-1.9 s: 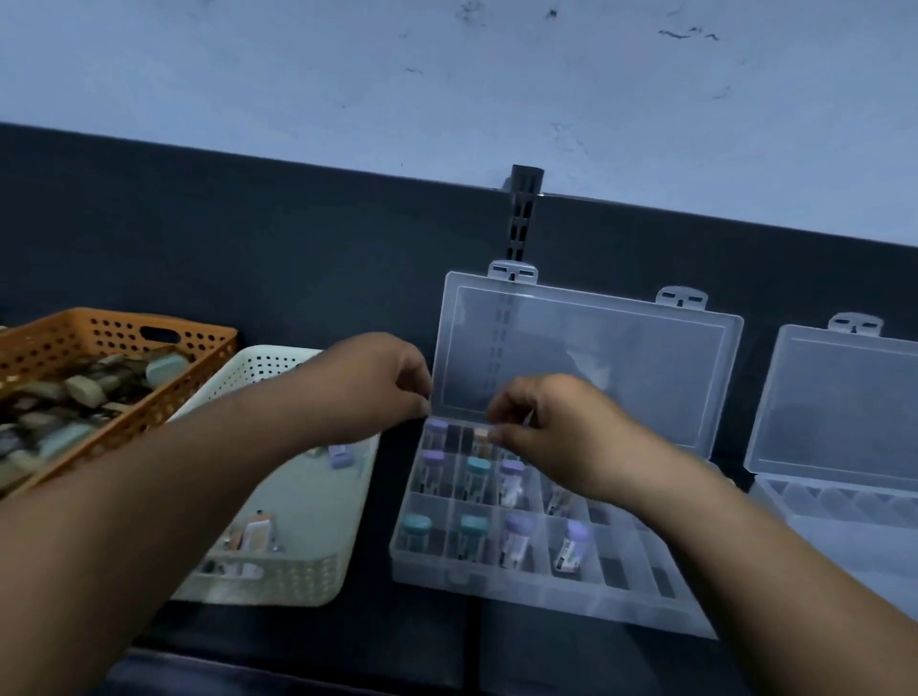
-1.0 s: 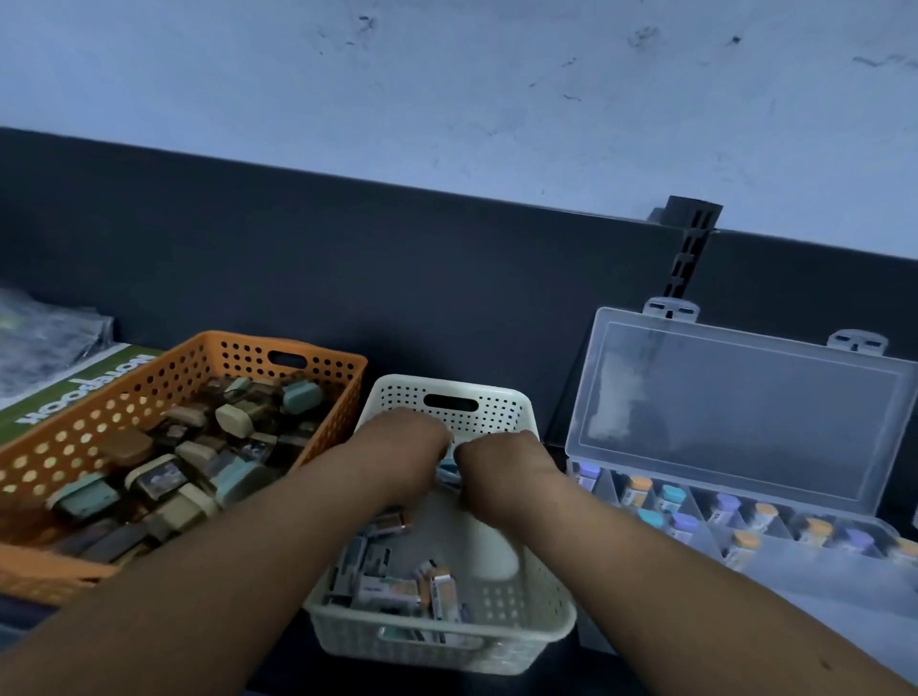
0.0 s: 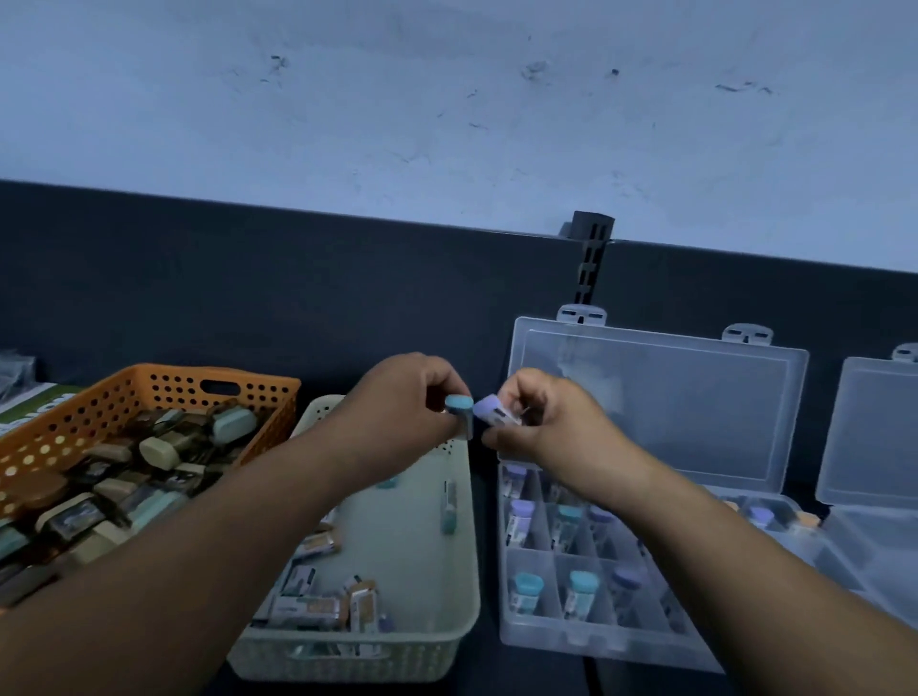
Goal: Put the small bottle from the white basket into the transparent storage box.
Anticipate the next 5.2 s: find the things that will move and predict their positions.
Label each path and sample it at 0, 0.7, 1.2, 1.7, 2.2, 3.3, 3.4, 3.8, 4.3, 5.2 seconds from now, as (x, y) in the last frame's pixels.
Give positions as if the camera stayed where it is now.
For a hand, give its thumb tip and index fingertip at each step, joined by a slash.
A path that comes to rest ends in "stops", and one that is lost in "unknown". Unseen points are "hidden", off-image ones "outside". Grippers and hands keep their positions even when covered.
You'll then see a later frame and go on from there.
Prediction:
teal-capped small bottle: (459, 413) (672, 446) (721, 527) (692, 547) stops
purple-capped small bottle: (496, 413) (720, 457) (763, 534) (740, 554) hidden (743, 551) stops
orange-capped small bottle: hidden hidden hidden hidden hidden hidden hidden (368, 518) (435, 429) (799, 500)
orange-capped small bottle: hidden hidden hidden hidden hidden (364, 550) (373, 551) (383, 507) (462, 458) (829, 502)
left hand: (466, 418)/(468, 411) (669, 429)/(670, 433) (718, 510)/(723, 501) (682, 536)/(693, 522) (586, 451)/(578, 434) (347, 592)/(324, 568) (358, 592)/(345, 560) (361, 513)/(366, 520) (419, 465)/(437, 447) (811, 477)/(788, 490)
right hand: (480, 437)/(506, 424) (745, 452)/(748, 446) (764, 514)/(768, 522) (755, 543)/(742, 545) (640, 479)/(617, 460) (370, 560)/(366, 528) (360, 549)/(369, 507) (391, 516)/(396, 493) (479, 466)/(480, 434) (829, 485)/(831, 483)

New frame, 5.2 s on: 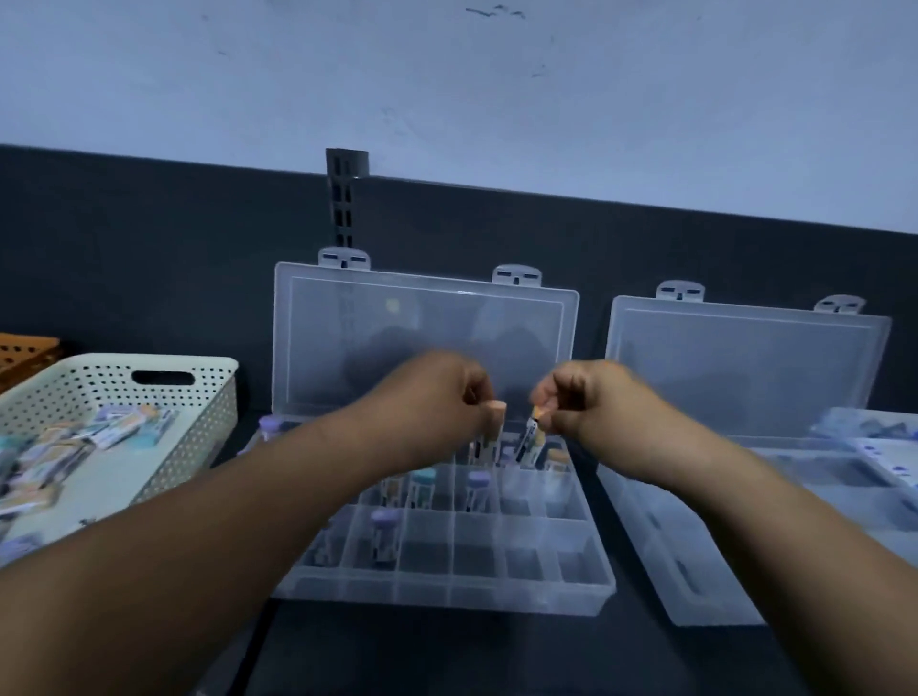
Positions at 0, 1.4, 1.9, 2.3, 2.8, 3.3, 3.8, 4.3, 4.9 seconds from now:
orange-capped small bottle: (491, 429) (513, 486) stops
orange-capped small bottle: (531, 432) (565, 495) stops
purple-capped small bottle: (16, 560) (16, 560) (16, 560) (16, 499) (15, 415) (197, 381) (429, 425) (433, 485) (428, 536)
purple-capped small bottle: (87, 542) (87, 542) (87, 542) (77, 491) (64, 420) (265, 381) (482, 432) (493, 516) (480, 538)
left hand: (507, 407)/(487, 421) (425, 397)/(417, 373) (33, 458)/(50, 447) (17, 560)/(64, 527) (33, 424)/(15, 410) (215, 403)/(208, 389) (418, 440)/(415, 424) (440, 462)/(445, 455) (445, 505)/(448, 498)
right hand: (537, 415)/(532, 413) (436, 425)/(433, 404) (37, 481)/(55, 446) (53, 531)/(60, 539) (33, 443)/(38, 424) (277, 394)/(252, 384) (495, 423)/(496, 402) (494, 481)/(494, 489) (485, 514)/(467, 510)

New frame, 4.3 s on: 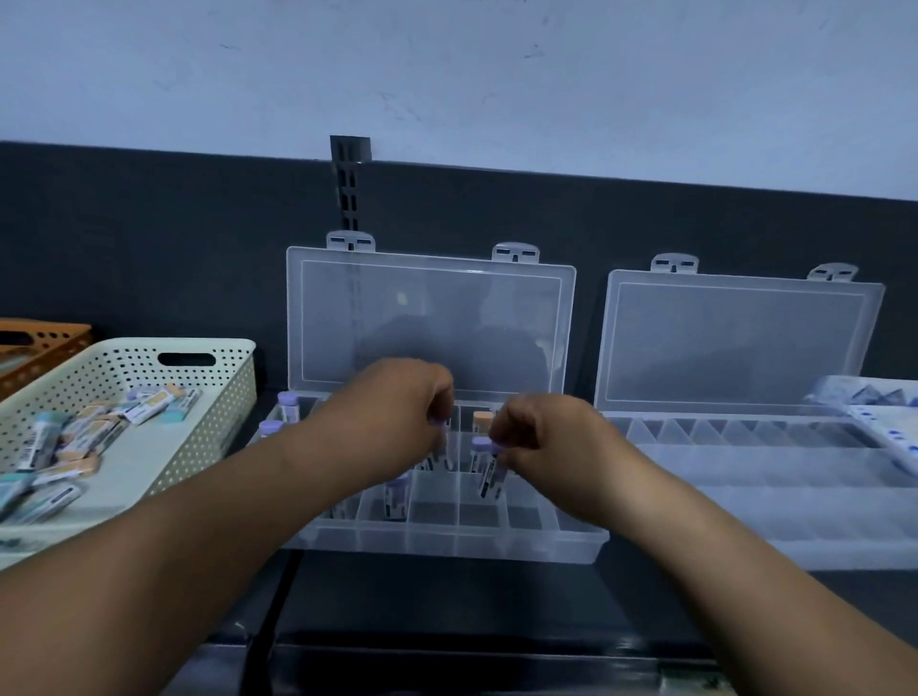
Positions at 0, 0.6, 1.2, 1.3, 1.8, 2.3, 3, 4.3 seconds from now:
purple-capped small bottle: (438, 445) (436, 493) (442, 490) stops
purple-capped small bottle: (493, 472) (483, 495) (442, 488) (435, 487) (396, 480) (396, 480) hidden hidden
teal-capped small bottle: hidden hidden hidden hidden hidden hidden (99, 382) (528, 489)
teal-capped small bottle: hidden hidden hidden hidden hidden (43, 489) (166, 374) (582, 488)
left hand: (443, 424)/(448, 417) (450, 464)/(452, 458) (287, 384)/(285, 371) (207, 379)/(209, 366) (11, 487)/(50, 469) (3, 480)/(39, 473) (121, 398)/(112, 350) (542, 466)/(546, 462)
right hand: (494, 440)/(494, 447) (487, 473)/(471, 470) (298, 415)/(302, 402) (216, 421)/(225, 409) (35, 504)/(34, 472) (86, 467)/(56, 460) (163, 400)/(174, 384) (581, 476)/(586, 477)

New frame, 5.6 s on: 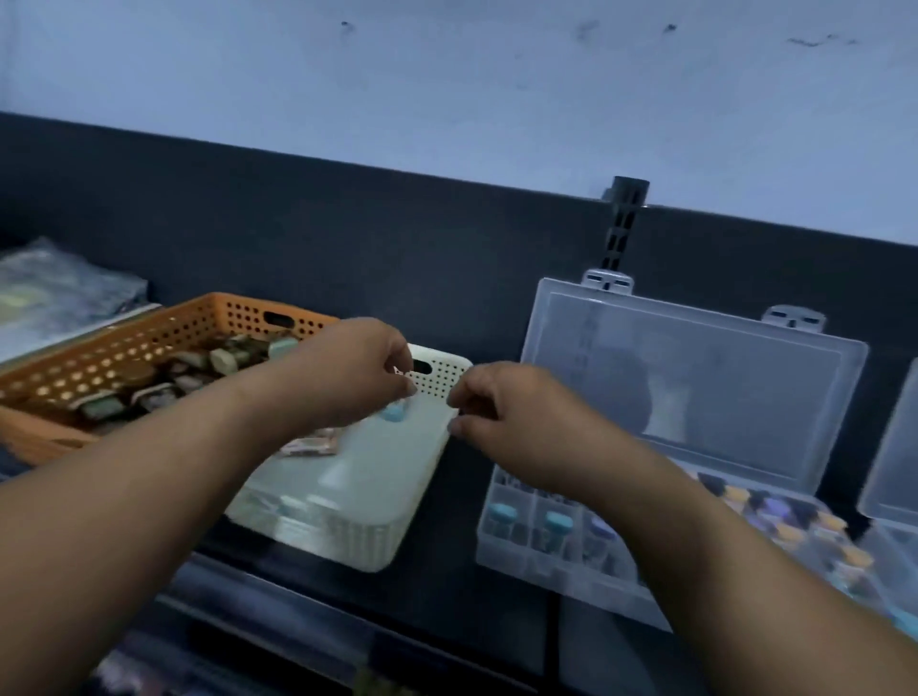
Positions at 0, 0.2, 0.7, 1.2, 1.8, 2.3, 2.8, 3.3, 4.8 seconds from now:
orange-capped small bottle: hidden hidden hidden (340, 399) (412, 346) (513, 340) (535, 365) (525, 381) (528, 406)
orange-capped small bottle: hidden hidden hidden hidden (440, 341) (570, 364) (570, 427) (561, 435) (568, 448)
left hand: (417, 379)/(409, 370) (320, 394)/(342, 380) (322, 435)/(341, 428) (323, 385)/(337, 374) (400, 347)/(409, 335) (517, 334)/(523, 342) (538, 361)/(543, 349) (532, 373)/(535, 368) (532, 398)/(532, 394)
right hand: (445, 417)/(441, 402) (352, 417)/(357, 398) (391, 419)/(386, 402) (379, 409)/(377, 403) (438, 358)/(443, 342) (577, 363)/(576, 351) (576, 415)/(577, 413) (571, 431)/(563, 432) (595, 396)/(585, 395)

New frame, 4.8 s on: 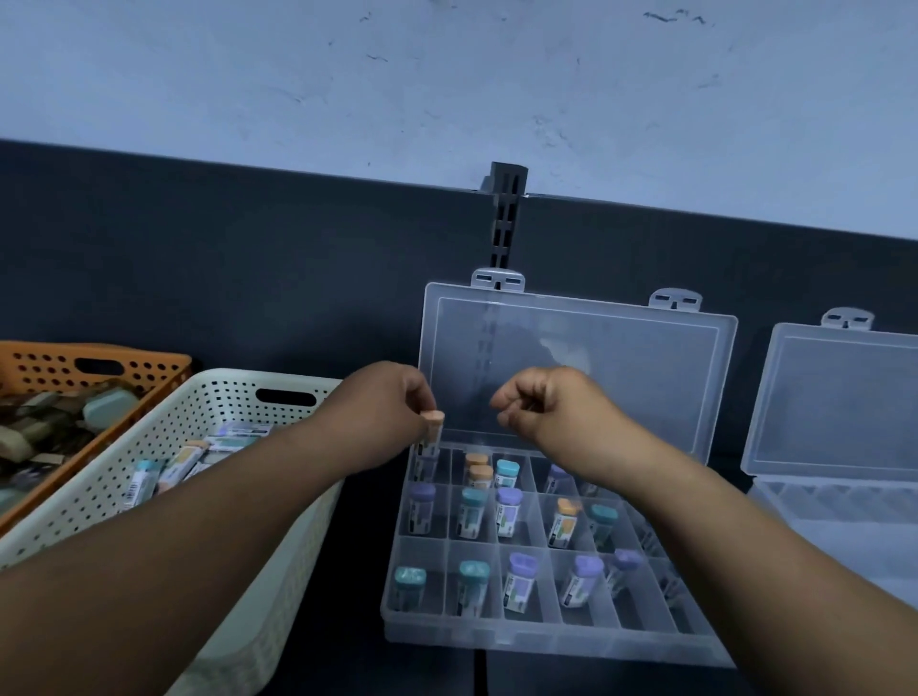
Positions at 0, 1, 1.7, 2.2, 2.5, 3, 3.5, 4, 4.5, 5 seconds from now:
orange-capped small bottle: (430, 433) (484, 476) (479, 476) hidden hidden hidden (456, 472) stops
orange-capped small bottle: (479, 478) (526, 419) (600, 448) (595, 481) (587, 485) stops
orange-capped small bottle: hidden hidden hidden hidden hidden hidden hidden hidden (123, 363) (280, 353)
orange-capped small bottle: (155, 541) (155, 541) (155, 541) (155, 541) (155, 541) (155, 541) (155, 541) (155, 541) (162, 536) (352, 406)
left hand: (434, 424)/(432, 421) (492, 466)/(491, 455) (482, 470)/(480, 460) (530, 458)/(530, 445) (509, 456)/(512, 445) (253, 418)/(266, 400) (203, 476)/(243, 454) (196, 460)/(201, 435) (109, 358)/(141, 369) (297, 339)/(302, 348)
right hand: (501, 413)/(490, 415) (532, 414)/(536, 404) (614, 439)/(612, 431) (612, 479)/(609, 479) (604, 474)/(593, 459) (337, 439)/(325, 423) (230, 486)/(227, 468) (207, 515)/(201, 489) (163, 514)/(144, 507) (348, 387)/(356, 390)

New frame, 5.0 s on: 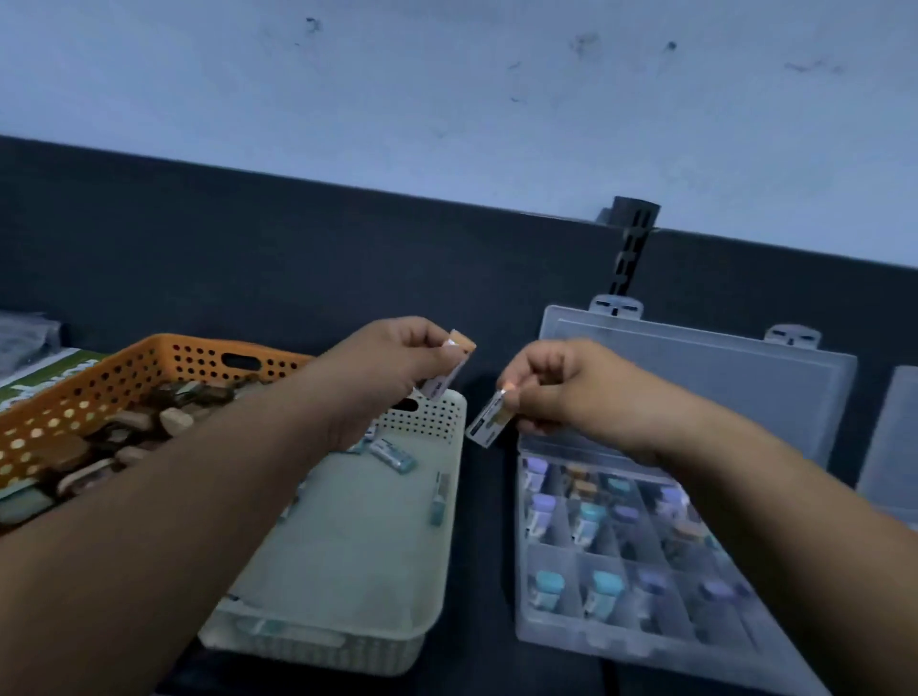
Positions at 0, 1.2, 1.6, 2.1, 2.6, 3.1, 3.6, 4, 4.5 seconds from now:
orange-capped small bottle: (446, 364) (736, 458) (720, 462) (724, 463) (714, 462) (713, 457) (716, 459) (705, 457) (707, 461)
orange-capped small bottle: (492, 416) (753, 484) (750, 483) (731, 511) (727, 511) (721, 504) (726, 507) (721, 504) (717, 502)
left hand: (462, 353)/(465, 361) (743, 445)/(738, 445) (726, 452)/(723, 448) (730, 454)/(725, 450) (719, 450)/(715, 448) (720, 447)/(713, 443) (723, 449)/(715, 445) (709, 446)/(704, 442) (711, 450)/(707, 447)
right hand: (503, 400)/(506, 402) (767, 473)/(770, 475) (765, 471)/(769, 480) (753, 504)/(736, 497) (748, 506)/(734, 498) (746, 494)/(727, 486) (749, 500)/(730, 491) (737, 500)/(713, 482) (747, 502)/(735, 484)

